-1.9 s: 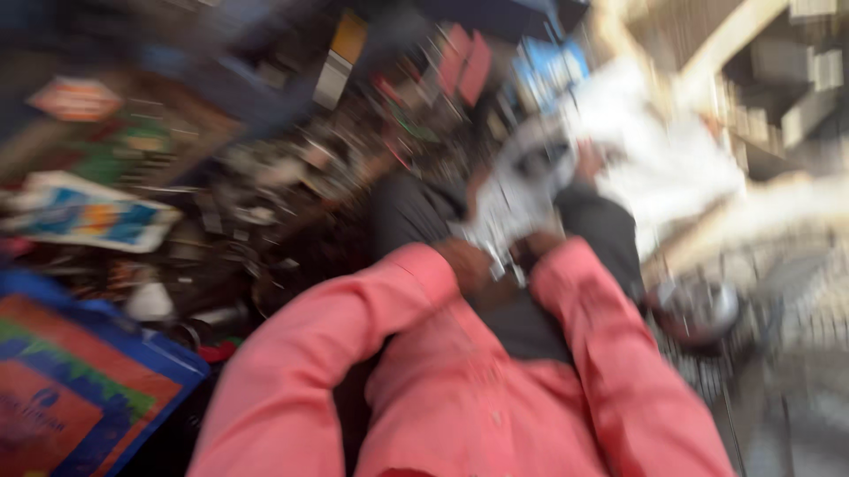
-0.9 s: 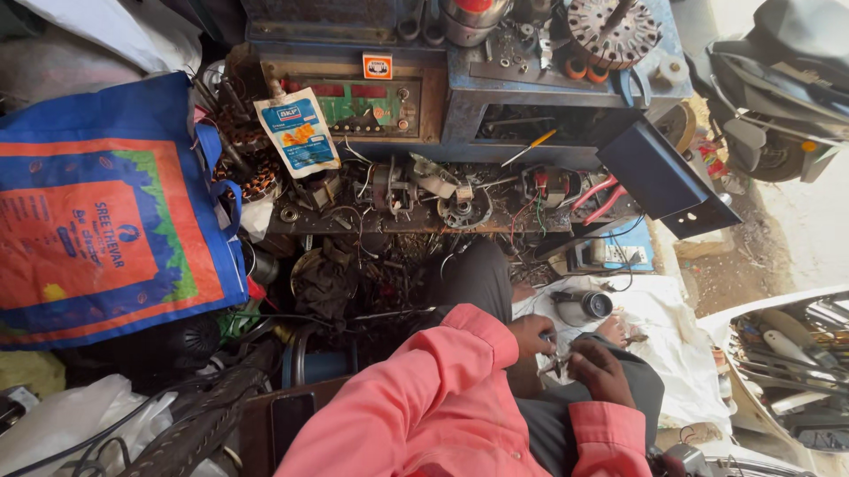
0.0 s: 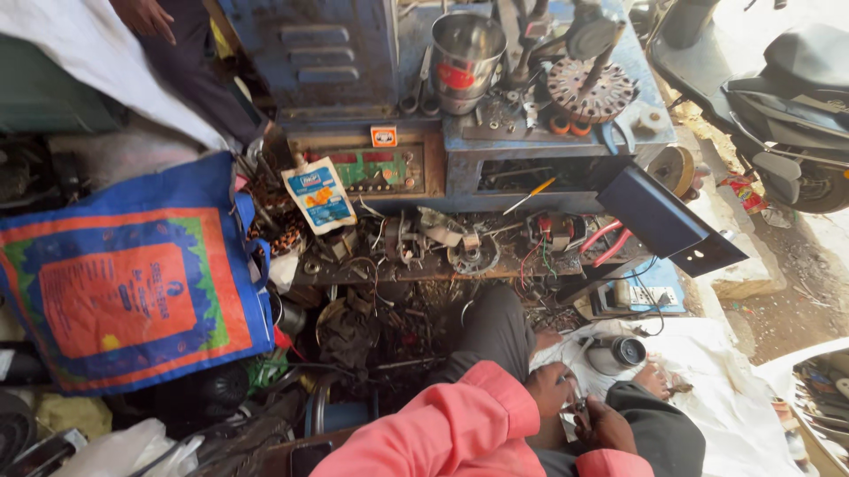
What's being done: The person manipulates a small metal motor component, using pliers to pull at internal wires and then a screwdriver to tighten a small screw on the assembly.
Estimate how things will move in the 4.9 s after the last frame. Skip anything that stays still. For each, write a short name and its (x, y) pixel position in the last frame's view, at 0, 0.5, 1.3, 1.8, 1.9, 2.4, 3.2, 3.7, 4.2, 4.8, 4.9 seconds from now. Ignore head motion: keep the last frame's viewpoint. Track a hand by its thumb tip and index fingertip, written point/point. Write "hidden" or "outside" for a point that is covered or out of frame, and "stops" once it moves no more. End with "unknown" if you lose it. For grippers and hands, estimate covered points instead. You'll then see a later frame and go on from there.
small metal mixer blade assembly: (577, 415) (569, 416) (570, 454) (555, 458) (553, 456) (555, 456) (553, 460) (540, 467) (554, 460) stops
thin screwdriver-like tool with dark handle: (568, 372) (569, 375) (574, 444) (565, 450) (564, 446) (563, 440) (561, 449) (548, 424) (563, 449) stops
left hand: (574, 383)/(572, 384) (566, 392)/(571, 390) (556, 447)/(565, 440) (546, 451)/(556, 445) (544, 447)/(553, 442) (547, 430)/(555, 434) (541, 445)/(558, 444) (531, 421)/(548, 422) (542, 438)/(554, 445) stops
right hand: (594, 385)/(584, 391) (574, 399)/(566, 403) (584, 442)/(572, 447) (561, 445)/(557, 454) (558, 443)/(556, 457) (560, 442)/(557, 456) (562, 442)/(560, 454) (548, 449)/(550, 465) (560, 444)/(558, 455) stops

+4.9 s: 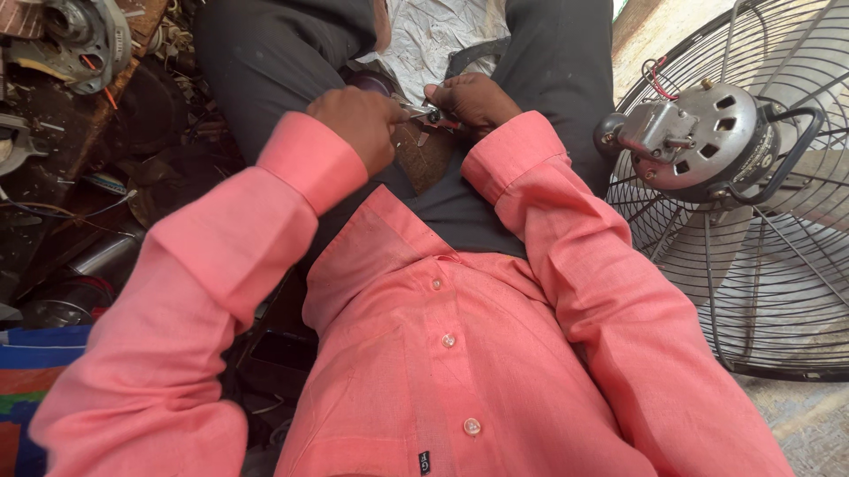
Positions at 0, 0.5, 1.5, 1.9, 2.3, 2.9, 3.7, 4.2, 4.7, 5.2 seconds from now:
small metal mixer blade assembly: (432, 114) (431, 118) (440, 115) (434, 113) (432, 111) (436, 115) (438, 109) (436, 93) (422, 105) (428, 118)
thin screwdriver-like tool with dark handle: (413, 115) (417, 123) (416, 114) (416, 111) (412, 112) (405, 106) (401, 113) (384, 121) (362, 130) (377, 126)
left hand: (388, 127)/(404, 118) (379, 150)/(404, 120) (404, 139)/(408, 117) (391, 122)/(412, 113) (373, 149)/(408, 114) (385, 124)/(410, 102) (386, 131)/(410, 104) (322, 123)/(324, 77) (349, 151)/(350, 128) (361, 141)/(353, 139)
right hand: (425, 88)/(431, 103) (427, 89)/(430, 103) (438, 84)/(436, 96) (433, 83)/(431, 93) (431, 82)/(430, 96) (431, 88)/(432, 99) (436, 79)/(435, 88) (443, 56)/(440, 81) (434, 78)/(427, 90) (440, 116)/(427, 105)

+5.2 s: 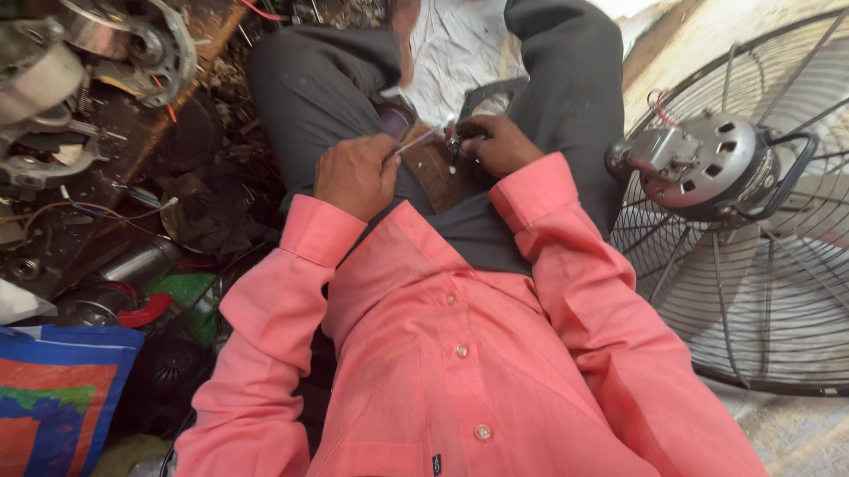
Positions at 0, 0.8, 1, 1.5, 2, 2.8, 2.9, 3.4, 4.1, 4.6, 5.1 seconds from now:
small metal mixer blade assembly: (454, 142) (445, 133) (448, 132) (445, 135) (446, 117) (451, 130) (451, 129) (459, 113) (457, 113) (479, 104) (455, 107)
thin screwdriver-like tool with dark handle: (411, 144) (427, 134) (438, 132) (432, 125) (397, 108) (434, 75) (434, 75) (426, 133) (426, 130) (401, 125) (444, 81)
left hand: (396, 157)/(389, 154) (406, 139)/(404, 134) (412, 140)/(425, 132) (407, 144)/(432, 116) (395, 134)/(393, 127) (440, 98)/(440, 104) (441, 100)/(441, 106) (408, 145)/(415, 124) (410, 149)/(419, 128) (395, 131)/(397, 108) (449, 114)/(444, 98)
right hand: (465, 140)/(453, 130) (458, 130)/(449, 125) (457, 127)/(448, 123) (455, 130)/(450, 124) (457, 114)/(451, 107) (468, 107)/(446, 105) (469, 108)/(448, 109) (472, 110)/(460, 98) (471, 110)/(458, 100) (488, 104)/(482, 105) (465, 120)/(459, 106)

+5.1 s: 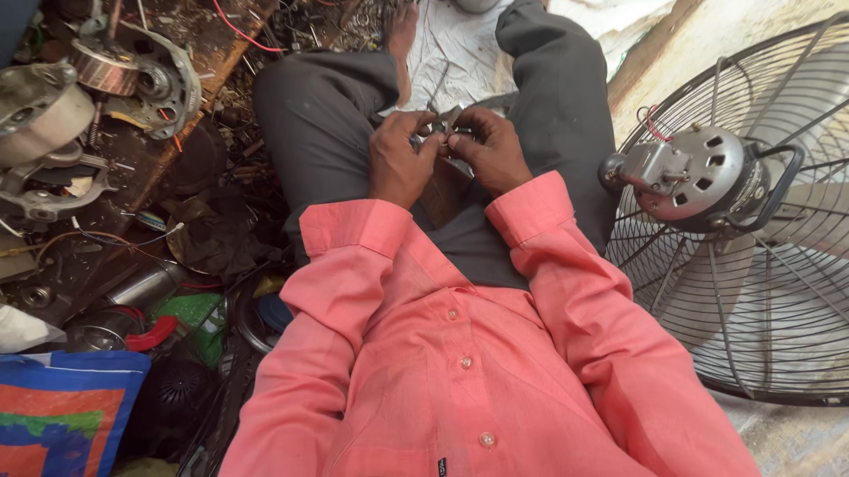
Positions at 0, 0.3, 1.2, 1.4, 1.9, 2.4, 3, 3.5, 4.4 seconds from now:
small metal mixer blade assembly: (443, 127) (442, 123) (450, 118) (458, 126) (443, 139) (469, 135) (460, 141) (452, 153) (445, 152)
thin screwdriver-like tool with dark handle: (431, 103) (419, 100) (404, 105) (399, 100) (402, 105) (396, 103) (428, 160) (431, 168) (437, 166)
left hand: (437, 135)/(433, 120) (432, 129)/(425, 123) (434, 130)/(425, 109) (428, 127)/(424, 113) (423, 127)/(421, 117) (400, 141)/(403, 116) (414, 185)/(419, 160) (413, 188)/(417, 172) (417, 194)/(426, 164)
right hand: (453, 139)/(447, 126) (451, 133)/(447, 121) (465, 124)/(457, 119) (466, 123)/(457, 122) (467, 132)/(441, 124) (483, 108)/(470, 114) (471, 113)/(458, 121) (452, 132)/(452, 129) (449, 128)/(443, 126)

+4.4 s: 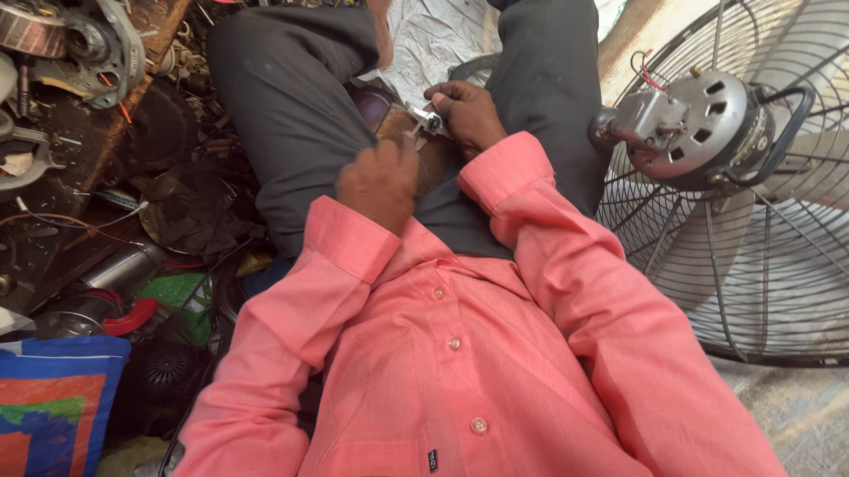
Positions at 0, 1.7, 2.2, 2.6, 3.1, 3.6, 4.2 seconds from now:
small metal mixer blade assembly: (430, 122) (429, 128) (442, 146) (411, 95) (459, 83) (459, 73) (456, 59)
thin screwdriver-like tool with dark handle: (415, 133) (423, 133) hidden hidden hidden hidden (361, 126)
left hand: (396, 164)/(403, 131) (427, 168)/(421, 151) (412, 156)/(405, 130) (410, 136)/(403, 117) (429, 125)/(420, 117) (404, 93)/(403, 56) (356, 112)/(371, 106)
right hand: (433, 95)/(427, 94) (434, 100)/(427, 100) (443, 124)/(442, 117) (439, 79)/(429, 80) (432, 61)/(422, 62) (441, 53)/(430, 51) (451, 26)/(442, 29)

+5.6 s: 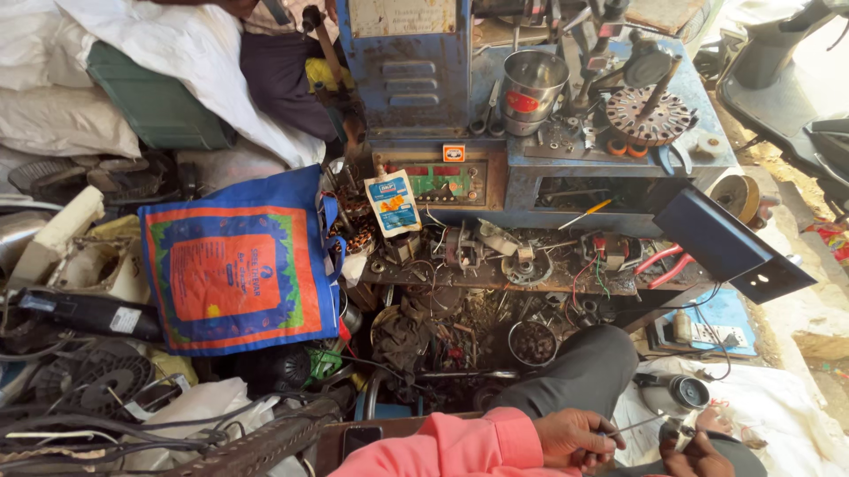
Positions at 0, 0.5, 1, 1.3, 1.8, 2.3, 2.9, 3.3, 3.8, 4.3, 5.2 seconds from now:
small metal mixer blade assembly: (678, 432) (679, 442) (671, 448) (664, 446) (664, 445) (642, 446) (632, 438) (630, 440) (630, 442) (627, 436) (640, 444)
thin screwdriver-like tool with dark handle: (626, 428) (632, 446) (620, 422) (608, 418) (591, 414) (609, 388) (626, 414) (630, 415) (624, 411) (624, 410) hidden
left hand: (609, 442)/(615, 445) (624, 458)/(631, 462) (613, 438)/(621, 444) (604, 430)/(612, 434) (596, 416)/(602, 418) (610, 405)/(614, 410) (637, 417)/(628, 429) (638, 422)/(625, 429) (637, 418)/(623, 426) (634, 420)/(624, 425) (652, 428)/(637, 429)
right hand: (670, 411)/(666, 399) (682, 422)/(671, 409) (669, 444)/(669, 425) (653, 444)/(666, 420) (678, 441)/(666, 425) (664, 443)/(655, 429) (652, 437)/(643, 424) (647, 433)/(638, 424) (645, 432)/(639, 424) (643, 430)/(638, 423) (643, 437)/(642, 416)

